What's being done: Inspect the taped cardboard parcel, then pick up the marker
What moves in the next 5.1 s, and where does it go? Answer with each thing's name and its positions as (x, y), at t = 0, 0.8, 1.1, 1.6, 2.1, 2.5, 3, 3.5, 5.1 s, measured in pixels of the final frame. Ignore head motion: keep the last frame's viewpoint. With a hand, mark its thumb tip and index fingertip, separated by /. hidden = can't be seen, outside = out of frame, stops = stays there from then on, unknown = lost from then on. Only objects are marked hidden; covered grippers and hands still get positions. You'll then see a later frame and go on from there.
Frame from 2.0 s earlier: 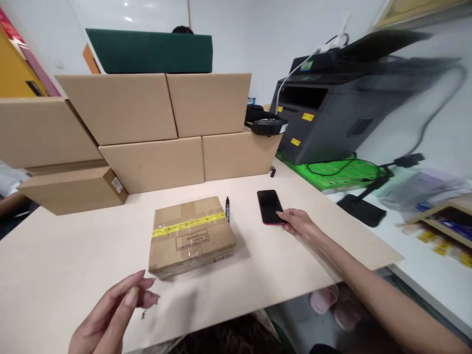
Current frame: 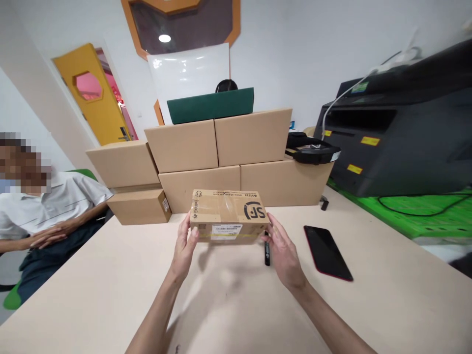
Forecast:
taped cardboard parcel: hidden (225, 221) (231, 225) (225, 226) (225, 222) (232, 219) (230, 217) (237, 226) (230, 234)

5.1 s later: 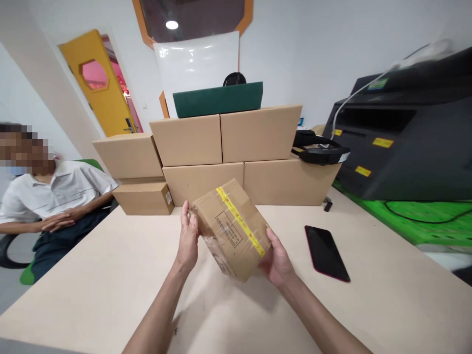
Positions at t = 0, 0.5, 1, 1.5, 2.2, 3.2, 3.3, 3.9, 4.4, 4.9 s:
taped cardboard parcel: (230, 229) (230, 229) (221, 224) (229, 220) (229, 225) (209, 230) (201, 227) (214, 236) (222, 238) (219, 242)
right hand: (264, 227)/(255, 223) (261, 229)/(243, 232) (255, 236)/(240, 238) (256, 238)/(257, 231) (243, 258)/(266, 225) (233, 277)/(216, 279) (237, 280)/(223, 267) (242, 261)/(238, 239) (245, 259)/(243, 244) (243, 261)/(239, 237)

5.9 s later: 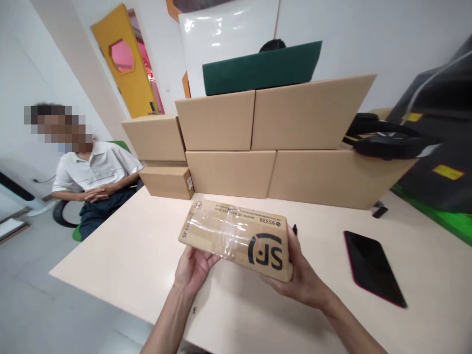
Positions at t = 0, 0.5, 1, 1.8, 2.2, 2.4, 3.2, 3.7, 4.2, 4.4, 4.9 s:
taped cardboard parcel: (235, 239) (238, 249) (234, 246) (240, 256) (247, 227) (250, 223) (251, 222) (223, 218) (234, 224) (239, 224) (243, 229)
left hand: (200, 238)/(205, 226) (198, 240)/(197, 229) (200, 242)/(196, 227) (201, 243)/(199, 241) (194, 236)/(198, 230) (197, 234)/(199, 221) (245, 271)/(203, 222) (211, 247)/(187, 223) (213, 237)/(209, 236) (211, 239)/(209, 234) (211, 244)/(204, 234)

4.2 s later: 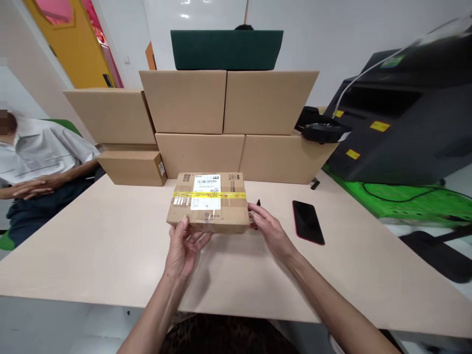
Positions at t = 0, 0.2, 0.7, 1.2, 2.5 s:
taped cardboard parcel: (209, 202) (213, 201) (217, 205) (222, 201) (221, 212)
black marker: (258, 206) (258, 206) (258, 206) (258, 206) (312, 177)
left hand: (189, 215)/(185, 217) (187, 216)/(185, 214) (187, 222)/(180, 215) (199, 220)/(180, 197) (204, 226)/(183, 189)
right hand: (252, 213)/(244, 203) (255, 210)/(245, 199) (258, 209)/(247, 200) (265, 210)/(251, 204) (304, 174)/(317, 177)

